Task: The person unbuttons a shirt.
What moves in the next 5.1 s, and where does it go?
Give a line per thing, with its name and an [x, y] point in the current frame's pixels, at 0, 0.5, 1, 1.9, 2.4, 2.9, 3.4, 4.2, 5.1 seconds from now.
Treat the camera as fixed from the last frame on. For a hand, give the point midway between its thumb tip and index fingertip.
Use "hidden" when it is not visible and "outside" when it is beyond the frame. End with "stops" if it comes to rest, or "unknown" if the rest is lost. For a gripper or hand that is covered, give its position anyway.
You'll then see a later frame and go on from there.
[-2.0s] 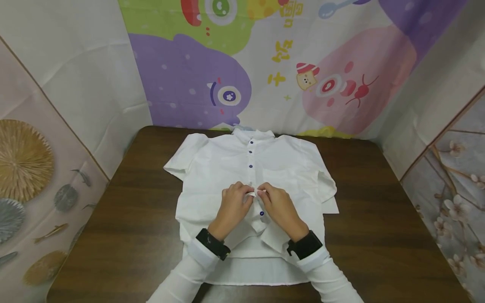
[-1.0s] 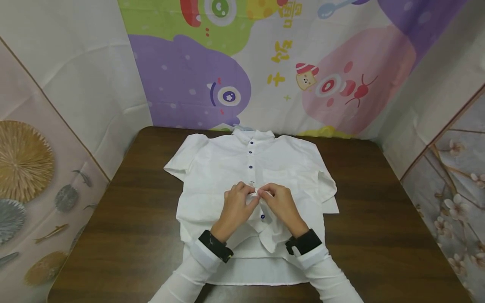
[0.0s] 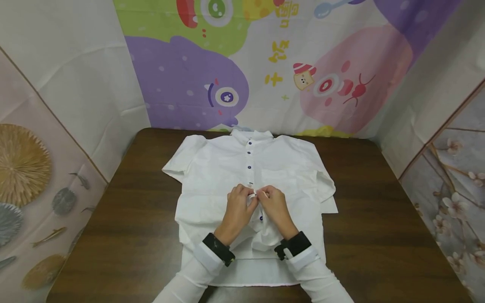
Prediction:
left hand: [253, 193] [254, 193] [254, 193] [247, 198] [242, 208] [233, 221] [231, 225] stops
right hand: [255, 190] [256, 193] [255, 195] [263, 196] [273, 205] [276, 211] [263, 198] [249, 194] [249, 196]

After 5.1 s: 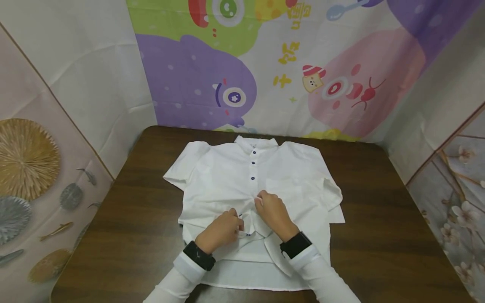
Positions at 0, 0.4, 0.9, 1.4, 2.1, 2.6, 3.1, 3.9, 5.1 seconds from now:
left hand: [236, 227] [236, 226] [241, 207] [254, 194] [251, 193] [252, 192] [252, 193] [249, 198] [244, 217]
right hand: [254, 197] [252, 204] [255, 200] [257, 195] [256, 190] [258, 189] [259, 189] [263, 193] [262, 214]

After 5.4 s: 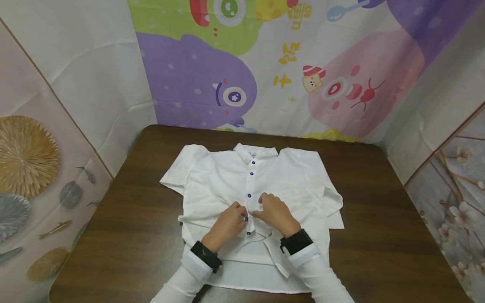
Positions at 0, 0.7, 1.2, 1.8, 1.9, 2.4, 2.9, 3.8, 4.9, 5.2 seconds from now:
left hand: [243, 217] [243, 217] [243, 218] [243, 217] [243, 217] [242, 209] [249, 199] [253, 195] stops
right hand: [254, 206] [245, 197] [249, 195] [252, 194] [252, 194] [253, 199] [252, 200] [256, 191] stops

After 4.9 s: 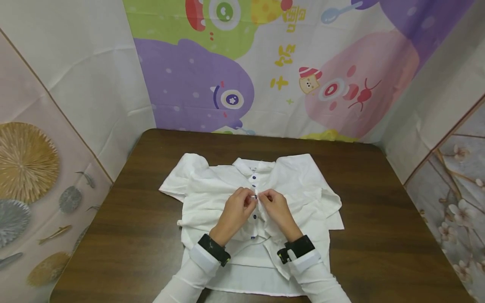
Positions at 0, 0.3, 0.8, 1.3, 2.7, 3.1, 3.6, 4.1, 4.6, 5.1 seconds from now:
left hand: [252, 197] [251, 196] [247, 198] [242, 201] [245, 203] [246, 193] [254, 183] stops
right hand: [257, 194] [258, 193] [264, 192] [268, 202] [253, 190] [255, 185] [257, 182] stops

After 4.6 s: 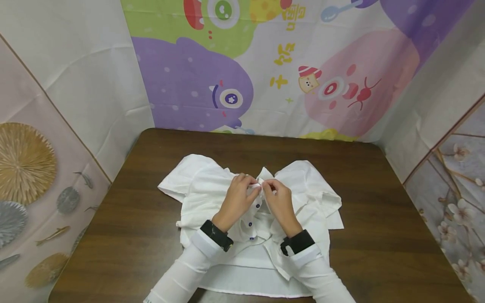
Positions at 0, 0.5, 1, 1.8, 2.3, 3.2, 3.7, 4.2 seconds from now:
left hand: [256, 184] [256, 184] [255, 186] [248, 194] [246, 199] [245, 202] [245, 187] [255, 183]
right hand: [260, 182] [260, 182] [260, 183] [269, 198] [259, 195] [258, 188] [259, 183] [257, 181]

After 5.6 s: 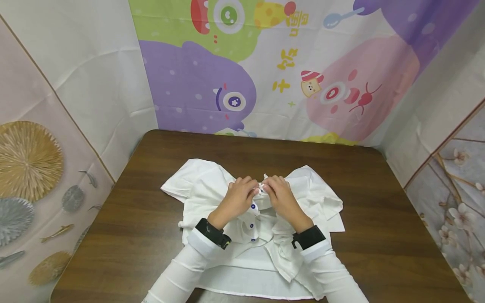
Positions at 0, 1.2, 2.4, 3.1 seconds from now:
left hand: [256, 189] [245, 209] [246, 196] [238, 196]
right hand: [260, 184] [261, 211] [259, 191] [271, 193]

